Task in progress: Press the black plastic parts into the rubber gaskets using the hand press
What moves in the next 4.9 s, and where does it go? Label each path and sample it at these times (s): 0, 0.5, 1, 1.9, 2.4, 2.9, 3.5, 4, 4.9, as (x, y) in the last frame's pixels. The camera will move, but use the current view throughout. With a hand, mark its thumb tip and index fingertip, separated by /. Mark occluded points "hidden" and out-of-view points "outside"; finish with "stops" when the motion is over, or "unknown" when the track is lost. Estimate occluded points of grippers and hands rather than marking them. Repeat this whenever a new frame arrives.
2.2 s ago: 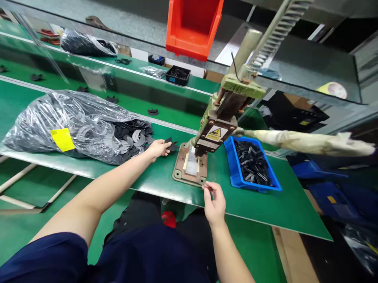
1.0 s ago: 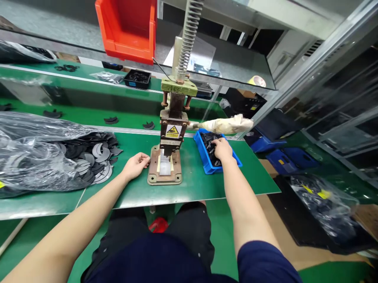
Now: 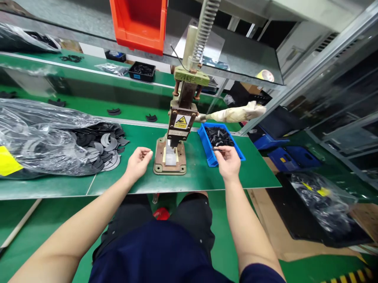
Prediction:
tape-wrapped press lever: (233, 115) (233, 115) (233, 115) (211, 145) (205, 145) stops
thin black plastic part: (217, 149) (172, 181) (174, 171) (170, 149) stops
curved dark rubber gasket: hidden hidden hidden hidden hidden (124, 142) (138, 148) (153, 149) (167, 150)
left hand: (153, 152)/(150, 151) (170, 189)/(173, 181) (171, 176)/(172, 171) (167, 150)/(169, 151) (124, 142)/(118, 137) (123, 147)/(125, 139) (137, 150)/(138, 146) (155, 152)/(151, 153) (173, 148)/(170, 148)
right hand: (216, 152)/(218, 148) (177, 185)/(181, 175) (181, 178)/(178, 163) (204, 162)/(209, 170) (199, 169)/(201, 174) stops

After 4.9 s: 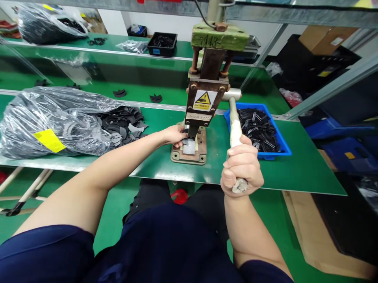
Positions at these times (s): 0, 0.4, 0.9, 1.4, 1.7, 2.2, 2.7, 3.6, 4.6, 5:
tape-wrapped press lever: (236, 137) (237, 135) (235, 135) (235, 133) (235, 135) (233, 134) (233, 134) (233, 134) (280, 93) (306, 73)
thin black plastic part: (190, 138) (190, 138) (190, 138) (190, 138) (190, 138) (190, 138) (190, 138) (190, 138) (187, 139) (179, 153)
curved dark rubber gasket: (185, 138) (188, 140) (187, 139) (187, 139) (187, 139) (187, 139) (187, 139) (187, 139) (184, 138) (179, 150)
curved dark rubber gasket: hidden hidden hidden (149, 126) (163, 136) (168, 129) (182, 135) (181, 136) (178, 139) (168, 152)
left hand: (193, 136)/(190, 135) (192, 135)/(189, 136) (138, 132)/(139, 124) (145, 128)/(147, 125) (160, 136)/(166, 131) (173, 135)/(169, 132) (187, 134)/(180, 134) (187, 135)/(180, 135) (185, 134)/(176, 137) (172, 147)/(167, 149)
right hand: (226, 169)/(226, 174) (225, 169)/(227, 174) (225, 168)/(227, 172) (224, 168)/(227, 171) (224, 168)/(227, 172) (224, 168)/(227, 172) (224, 168)/(228, 172) (223, 169)/(227, 173) (278, 117)/(361, 46) (183, 158)/(186, 146)

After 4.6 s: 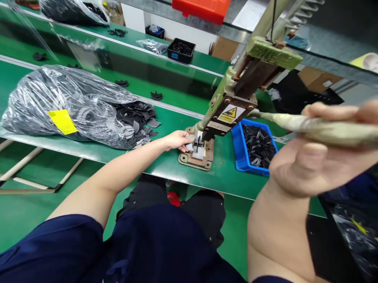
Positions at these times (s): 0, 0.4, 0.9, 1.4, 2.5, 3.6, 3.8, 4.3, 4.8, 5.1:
tape-wrapped press lever: (316, 127) (339, 120) stops
thin black plastic part: (199, 145) (197, 158) (203, 169) (208, 172) (208, 169) hidden hidden hidden hidden hidden
curved dark rubber gasket: (198, 144) (200, 155) (200, 167) (203, 173) (212, 167) hidden hidden hidden hidden hidden
curved dark rubber gasket: (190, 143) (185, 157) (195, 170) (206, 177) (205, 165) (190, 142) (181, 125) (181, 97) stops
left hand: (198, 140)/(188, 141) (196, 151)/(186, 152) (198, 155)/(190, 152) (205, 163)/(192, 164) (209, 177)/(205, 165) (191, 141)/(187, 143) (183, 122)/(177, 124) (182, 113)/(180, 111) (180, 136)/(178, 134) (185, 140)/(180, 138)
right hand: (315, 146)/outside (197, 163)/(201, 152) (200, 171)/(201, 166) (203, 174)/(204, 169) (206, 173)/(205, 167) (205, 167)/(207, 158) (209, 173)/(208, 167) (210, 174)/(208, 170) (274, 154)/(275, 153) (271, 149)/(277, 146)

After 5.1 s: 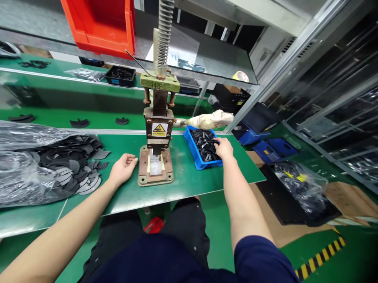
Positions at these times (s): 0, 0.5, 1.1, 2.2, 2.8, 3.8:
tape-wrapped press lever: (207, 121) (207, 121) (207, 121) (195, 130) (181, 150) (181, 151)
thin black plastic part: hidden (214, 147) (163, 187) (152, 158) (149, 157) (153, 158)
left hand: (139, 159)/(134, 158) (134, 156)/(131, 156) (157, 194)/(159, 182) (149, 160)/(153, 159) (139, 154)/(143, 153) (113, 155)/(117, 153)
right hand: (212, 142)/(216, 139) (215, 149)/(215, 147) (166, 189)/(167, 186) (222, 127)/(192, 125) (180, 177)/(182, 182) (179, 177)/(184, 179)

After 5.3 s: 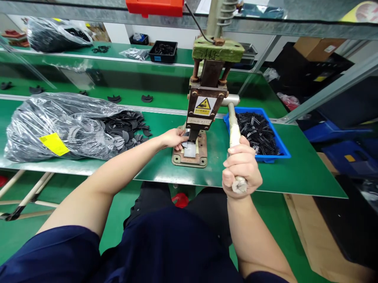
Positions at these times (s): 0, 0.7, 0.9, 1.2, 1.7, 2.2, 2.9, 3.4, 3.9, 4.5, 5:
tape-wrapped press lever: (236, 138) (234, 136) (233, 137) (232, 136) (232, 136) (232, 137) (230, 136) (230, 136) (230, 136) (294, 89) (304, 84)
thin black plastic part: (191, 141) (191, 141) (191, 141) (191, 141) (191, 141) (191, 141) (191, 141) (191, 141) (191, 141) (187, 142) (189, 168)
curved dark rubber gasket: (185, 141) (189, 142) (189, 142) (189, 142) (189, 142) (189, 142) (189, 142) (189, 142) (189, 142) (185, 141) (192, 170)
curved dark rubber gasket: hidden hidden hidden hidden (163, 141) (164, 141) (174, 132) (182, 138) (182, 138) (179, 141) (180, 167)
left hand: (193, 139)/(187, 140) (188, 150)/(188, 148) (158, 138)/(160, 134) (142, 134)/(150, 129) (163, 145)/(164, 137) (162, 144)/(163, 144) (178, 136)/(172, 138) (187, 139)/(181, 140) (189, 140)/(183, 141) (184, 138)/(179, 142) (186, 166)/(180, 169)
right hand: (223, 169)/(227, 173) (223, 170)/(228, 173) (223, 169)/(227, 172) (223, 168)/(227, 171) (223, 168)/(226, 171) (223, 169)/(227, 172) (223, 168)/(227, 172) (224, 167)/(227, 172) (224, 167)/(229, 172) (277, 126)/(332, 73) (183, 171)/(186, 167)

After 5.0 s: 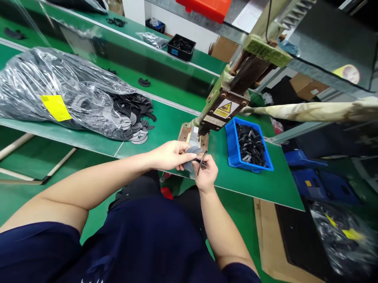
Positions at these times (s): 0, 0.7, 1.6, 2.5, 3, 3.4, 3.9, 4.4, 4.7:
thin black plastic part: (199, 161) (205, 167) (200, 164) hidden hidden hidden hidden hidden hidden
curved dark rubber gasket: (191, 158) (195, 162) (191, 159) (177, 117) (179, 92) stops
thin black plastic part: hidden hidden hidden hidden hidden hidden (253, 154) (255, 150) (217, 161)
left hand: (199, 158)/(191, 160) (205, 163)/(197, 163) (200, 161)/(194, 156) (181, 111)/(176, 113) (181, 111)/(178, 109) (177, 130)/(176, 128) (181, 136)/(177, 133) (179, 132)/(175, 130) (187, 151)/(185, 146)
right hand: (192, 162)/(194, 160) (197, 167)/(200, 164) (196, 168)/(196, 164) (214, 164)/(213, 161) (214, 165)/(212, 163) (253, 153)/(254, 151) (252, 152)/(257, 151) (258, 151)/(256, 149) (222, 162)/(220, 164)

